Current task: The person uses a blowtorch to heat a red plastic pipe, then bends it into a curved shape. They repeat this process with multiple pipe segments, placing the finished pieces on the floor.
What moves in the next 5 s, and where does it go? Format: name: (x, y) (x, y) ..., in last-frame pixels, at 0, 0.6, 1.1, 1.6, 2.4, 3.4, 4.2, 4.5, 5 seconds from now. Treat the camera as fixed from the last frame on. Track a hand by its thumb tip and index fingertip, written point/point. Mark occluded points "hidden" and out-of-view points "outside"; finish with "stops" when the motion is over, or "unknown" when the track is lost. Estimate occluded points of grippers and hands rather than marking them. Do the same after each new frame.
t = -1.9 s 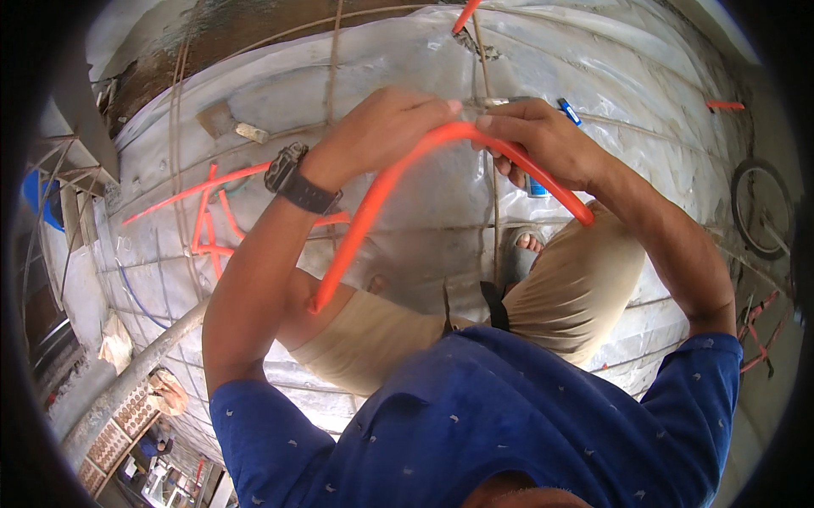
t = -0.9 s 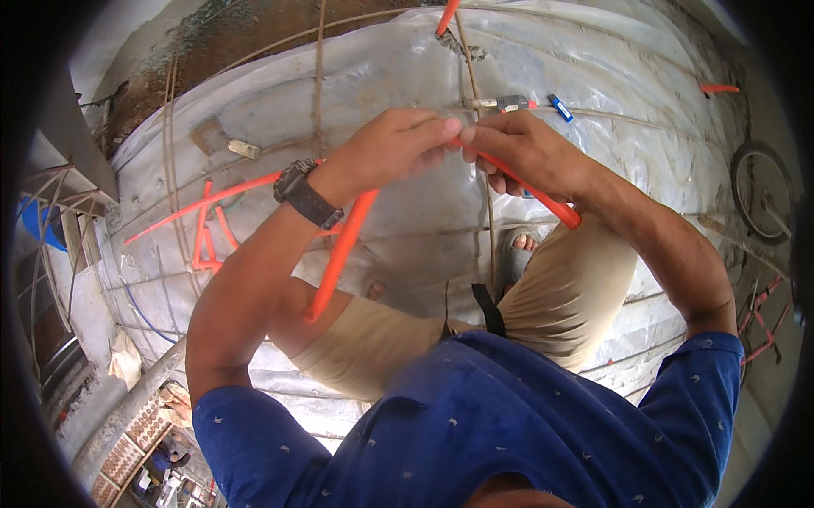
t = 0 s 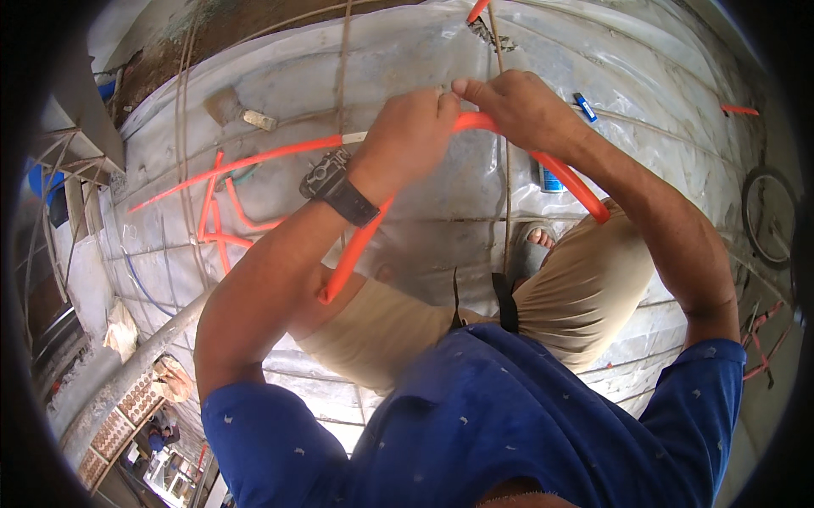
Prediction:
bent orange plastic pipe: (458, 122) (462, 99) (436, 64) (464, 105) (484, 112) (448, 123) (414, 33) (393, 55) (383, 109)
left hand: (454, 101)/(438, 119) (461, 82)/(452, 118) (429, 55)/(425, 87) (502, 99)/(484, 120) (486, 108)/(473, 128) (513, 89)/(488, 103) (368, 66)/(381, 31) outside outside
right hand: (448, 92)/(495, 118) (520, 133)/(526, 155) (482, 92)/(499, 120) (523, 107)/(517, 139) (510, 108)/(518, 140) (506, 113)/(510, 133) (485, 39)/(473, 58) (425, 65)/(427, 88) (410, 109)/(429, 130)

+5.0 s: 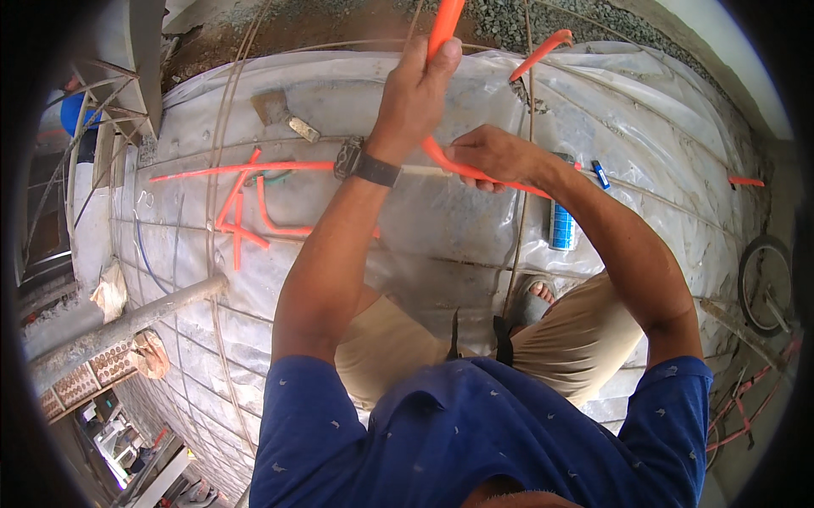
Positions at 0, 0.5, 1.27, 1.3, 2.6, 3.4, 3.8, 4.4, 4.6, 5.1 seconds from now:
bent orange plastic pipe: (431, 147) (430, 150) (414, 158) (415, 158) (426, 130) (380, 112) (372, 111) (404, 101) stops
left hand: (453, 42)/(455, 44) (433, 46)/(445, 51) (429, 54)/(448, 68) (430, 55)/(448, 68) (416, 64)/(425, 72) (384, 50)/(382, 62) (366, 45)/(368, 56) (401, 78)/(392, 79) (398, 83)/(387, 85) (397, 83)/(386, 83)
right hand: (452, 153)/(464, 175) (450, 172)/(458, 181) (440, 184)/(446, 186) (440, 184)/(446, 186) (452, 153)/(466, 146) (473, 130)/(478, 149) (461, 120)/(472, 141) (502, 151)/(513, 148) (507, 166)/(516, 161) (507, 169)/(513, 161)

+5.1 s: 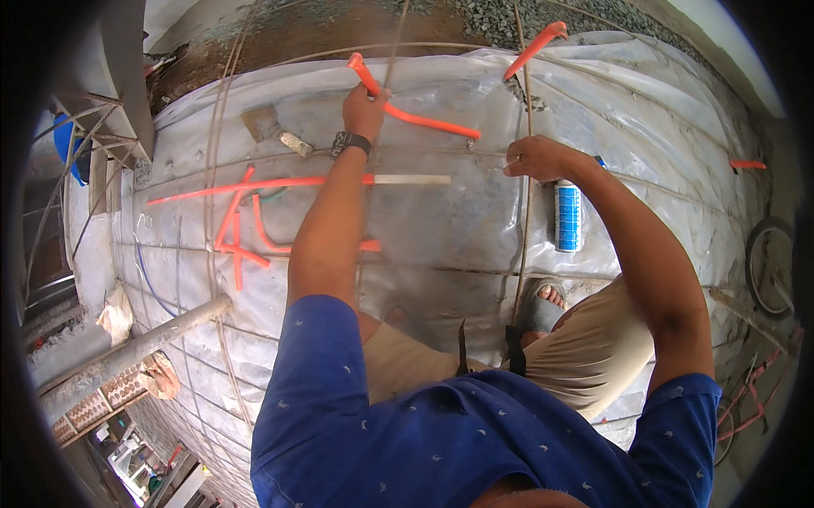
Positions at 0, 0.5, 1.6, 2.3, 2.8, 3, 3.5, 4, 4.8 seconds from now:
bent orange plastic pipe: (392, 112) (394, 107) (363, 276) (371, 271) stops
long straight orange pipe: (256, 185) (256, 185) (256, 185) (256, 185) (256, 185) (249, 186) (242, 213) (237, 234) (250, 233)
short white rod: (412, 179) (412, 179) (412, 179) (412, 179) (397, 182) (385, 200) (371, 251) (406, 237) (413, 233)
left hand: (388, 90)/(377, 90) (381, 74)/(376, 77) (310, 284)/(317, 286) (324, 270)/(326, 283) (369, 191)/(363, 182) (356, 196)/(356, 189) (356, 235)/(349, 233) (357, 237)/(349, 228) (372, 234)/(360, 227)
right hand: (508, 172)/(513, 163) (520, 142)/(526, 122) (567, 182)/(573, 183) (569, 189)/(585, 191) (439, 193)/(437, 173) (429, 206)/(432, 204) (408, 249)/(417, 253) (428, 235)/(438, 238) (431, 228)/(448, 238)

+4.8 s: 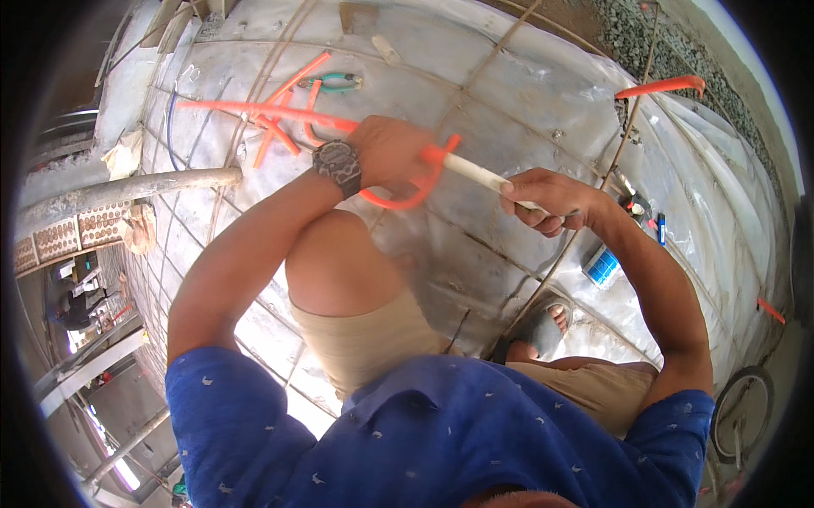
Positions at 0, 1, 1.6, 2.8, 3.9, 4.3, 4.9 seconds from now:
long straight orange pipe: (295, 114) (289, 81) (288, 80) (297, 79) (285, 90) (274, 94) (292, 73)
short white rod: (487, 179) (451, 186) (478, 182) (463, 173) (479, 168) (542, 150) (521, 164)
left hand: (428, 166)/(418, 153) (413, 161)/(405, 151) (431, 165)/(427, 152) (417, 143)/(403, 138) (398, 152)/(379, 142) (385, 139)/(371, 135) (398, 110)/(397, 111)
right hand: (497, 188)/(505, 207) (469, 194)/(479, 227) (499, 188)/(505, 219) (475, 193)/(488, 216) (493, 190)/(512, 187) (546, 177)/(561, 173) (529, 184)/(545, 185)

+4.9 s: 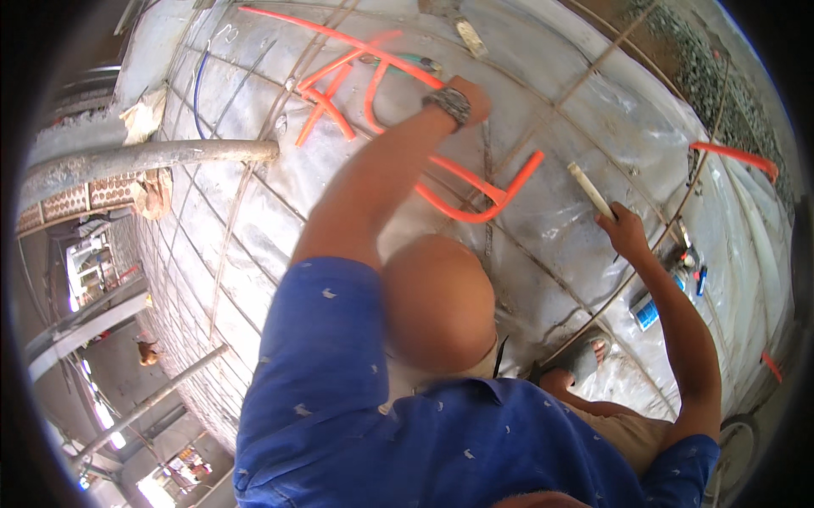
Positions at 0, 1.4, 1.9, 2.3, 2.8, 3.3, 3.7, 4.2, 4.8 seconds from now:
long straight orange pipe: (359, 44) (384, 42) stops
left hand: (475, 110)/(472, 109) (378, 318)/(379, 311) (392, 314)/(392, 306) (387, 314)/(386, 306) (384, 317)/(382, 310) (400, 314)/(396, 307) (400, 313)/(397, 307) (402, 318)/(398, 312) (398, 310)/(393, 305)
right hand: (598, 216)/(610, 219) (600, 217)/(605, 206) (597, 213)/(603, 199) (601, 211)/(604, 198) (602, 215)/(606, 197) (604, 217)/(605, 198) (605, 215)/(606, 196) (606, 216)/(607, 200) (607, 217)/(608, 203)

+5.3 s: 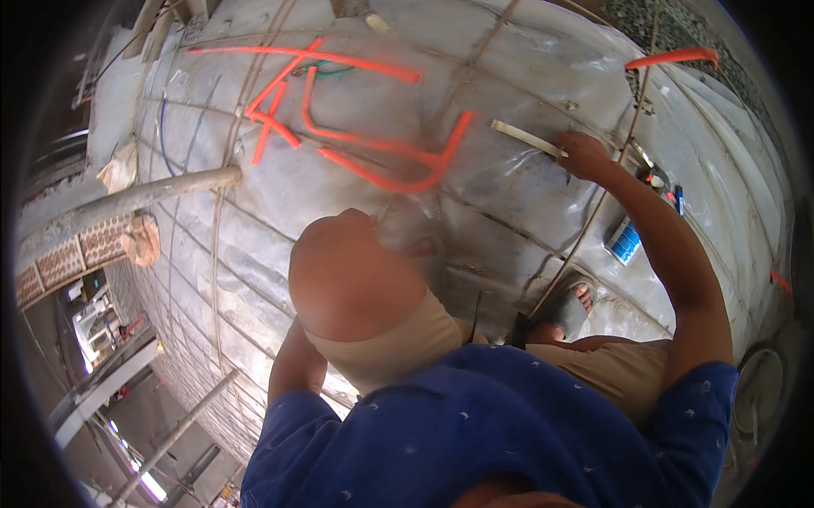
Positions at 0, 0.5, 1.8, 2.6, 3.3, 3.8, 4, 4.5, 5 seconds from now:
bent orange plastic pipe: (416, 187) (414, 187) (359, 97) (462, 175) (481, 184) (463, 171) (465, 138) (466, 140) (443, 138)
left hand: (371, 242)/(364, 238) (406, 198)/(406, 186) (348, 104)/(359, 110) (465, 181)/(470, 193) (458, 191)/(457, 152) (474, 163)/(480, 120) (471, 115)/(484, 111) (526, 101)/(516, 110) (496, 106)/(488, 110)
right hand: (562, 161)/(561, 144) (562, 162)/(560, 145) (529, 95)/(527, 105) (539, 101)/(527, 109) (541, 85)/(534, 106) (545, 76)/(534, 95) (558, 54)/(542, 71) (637, 114)/(634, 133) (656, 213)/(658, 223)

